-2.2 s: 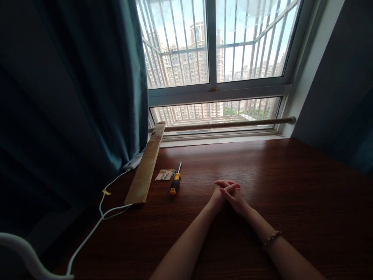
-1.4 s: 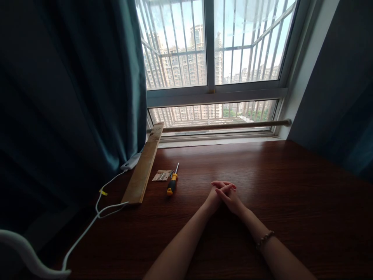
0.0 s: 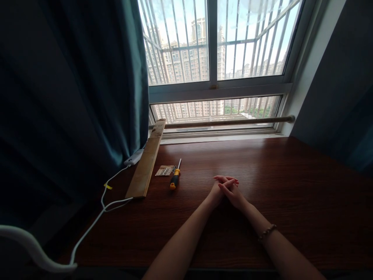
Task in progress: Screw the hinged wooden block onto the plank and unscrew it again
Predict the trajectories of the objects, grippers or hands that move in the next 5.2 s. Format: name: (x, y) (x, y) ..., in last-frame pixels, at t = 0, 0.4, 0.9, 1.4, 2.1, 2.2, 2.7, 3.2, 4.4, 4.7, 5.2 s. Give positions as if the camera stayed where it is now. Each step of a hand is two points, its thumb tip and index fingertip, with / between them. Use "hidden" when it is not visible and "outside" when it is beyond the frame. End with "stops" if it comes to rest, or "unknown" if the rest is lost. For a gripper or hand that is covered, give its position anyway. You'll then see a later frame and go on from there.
yellow and black screwdriver: (176, 177) (176, 177) (176, 175) (177, 175) (218, 184) (223, 185) (268, 164) (273, 171) (277, 176) stops
left hand: (234, 181)/(237, 181) (218, 173)/(214, 170) (180, 177)/(172, 174) (180, 177)/(174, 177) (220, 192)/(220, 189) (222, 197)/(223, 192) (211, 185)/(210, 190) (209, 185)/(209, 190) (178, 170)/(175, 169) (178, 171)/(177, 171) (179, 171)/(178, 170)
right hand: (219, 185)/(215, 178) (223, 180)/(224, 168) (222, 180)/(222, 174) (223, 180)/(223, 174) (218, 182)/(217, 183) (222, 178)/(220, 183) (264, 163)/(267, 163) (272, 172)/(275, 174) (224, 178)/(221, 174) stops

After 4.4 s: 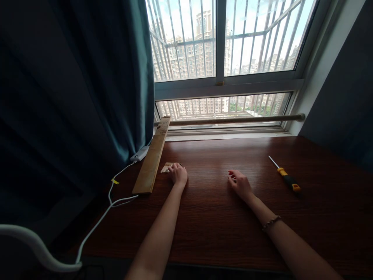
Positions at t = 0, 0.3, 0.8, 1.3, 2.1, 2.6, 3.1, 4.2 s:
bunch of small screws: (178, 166) (178, 167) (180, 167) (180, 167) (180, 167) (180, 168) (186, 169) (224, 181)
left hand: (183, 167)/(180, 166) (184, 168)/(182, 168) (184, 168)/(183, 168) (186, 168)/(184, 166) (185, 168)/(182, 164) (186, 168)/(184, 170) (188, 170)/(187, 171) (225, 179)/(223, 177)
right hand: (230, 177)/(227, 173) (230, 177)/(227, 172) (231, 177)/(228, 172) (230, 177)/(228, 172) (230, 177)/(228, 172) (230, 177)/(228, 172) (230, 177)/(228, 172) (225, 182)/(224, 182)

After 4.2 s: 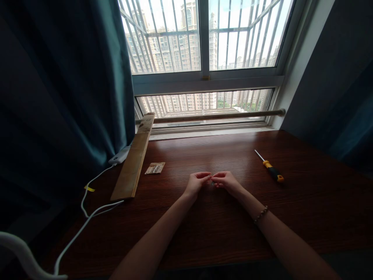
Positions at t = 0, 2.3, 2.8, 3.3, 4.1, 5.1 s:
bunch of small screws: (211, 178) hidden (259, 170) stops
small wooden block: (155, 168) (155, 168) (155, 168) (155, 168) (156, 168) (178, 172)
small metal hinge: (157, 169) (157, 169) (157, 169) (157, 169) (158, 168) (181, 173)

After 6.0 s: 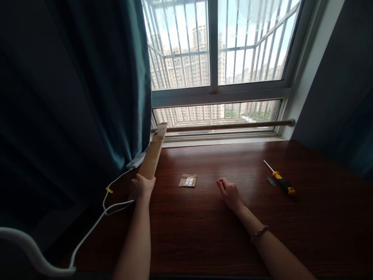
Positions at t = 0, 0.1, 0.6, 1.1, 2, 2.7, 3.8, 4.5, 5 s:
long wooden plank: (151, 159) (151, 159) (168, 152) (227, 156) (231, 170) (233, 171) (234, 168) (234, 167) (234, 165)
left hand: (156, 176)/(141, 177) (156, 175)/(141, 176) (168, 173)/(154, 166) (210, 187)/(201, 168) (227, 195)/(223, 187) (234, 194)/(230, 188) (234, 190)/(231, 184) (227, 187)/(227, 186) (196, 180)/(186, 175)
right hand: (218, 181)/(218, 185) (218, 181)/(218, 185) (218, 180)/(218, 184) (220, 177)/(225, 171) (239, 176)/(236, 168) (242, 176)/(236, 168) (242, 172)/(238, 166) (242, 171)/(241, 170) (242, 171)/(243, 170)

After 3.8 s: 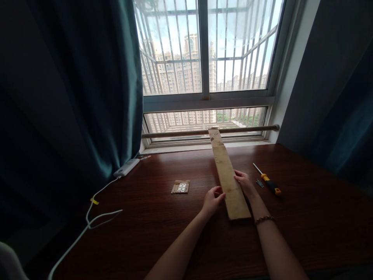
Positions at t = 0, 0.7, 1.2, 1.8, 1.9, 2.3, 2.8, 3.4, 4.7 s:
small wooden block: (181, 187) (181, 187) (182, 184) (191, 179) (192, 178) (195, 164) (206, 155) (205, 156) (208, 158)
small metal hinge: (182, 187) (182, 187) (185, 185) (193, 181) (194, 182) (197, 169) (213, 155) (224, 151) (214, 157)
left hand: (226, 194)/(224, 189) (219, 192)/(220, 190) (189, 186)/(179, 182) (197, 183)/(187, 176) (197, 183)/(188, 175) (193, 172)/(189, 170) (206, 159)/(208, 158) (208, 160)/(206, 159) (214, 162)/(210, 160)
right hand: (233, 176)/(229, 170) (233, 174)/(233, 173) (234, 175)/(234, 173) (203, 177)/(205, 176) (196, 178)/(200, 176) (198, 168)/(204, 164) (214, 154)/(216, 154) (222, 152)/(226, 149) (214, 159)/(215, 155)

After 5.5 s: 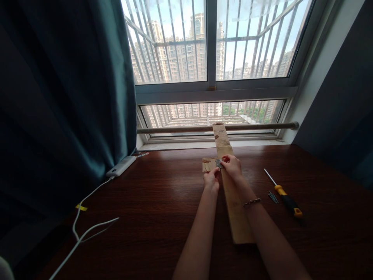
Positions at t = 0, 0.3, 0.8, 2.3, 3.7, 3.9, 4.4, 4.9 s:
single small screw: hidden hidden hidden (274, 191) (219, 161) stops
right hand: (222, 162)/(223, 158) (225, 158)/(227, 154) (272, 188)/(270, 189) (275, 190)/(272, 190) (220, 159)/(220, 160) (220, 161)/(218, 161) (243, 160)/(242, 156) (263, 189)/(262, 186)

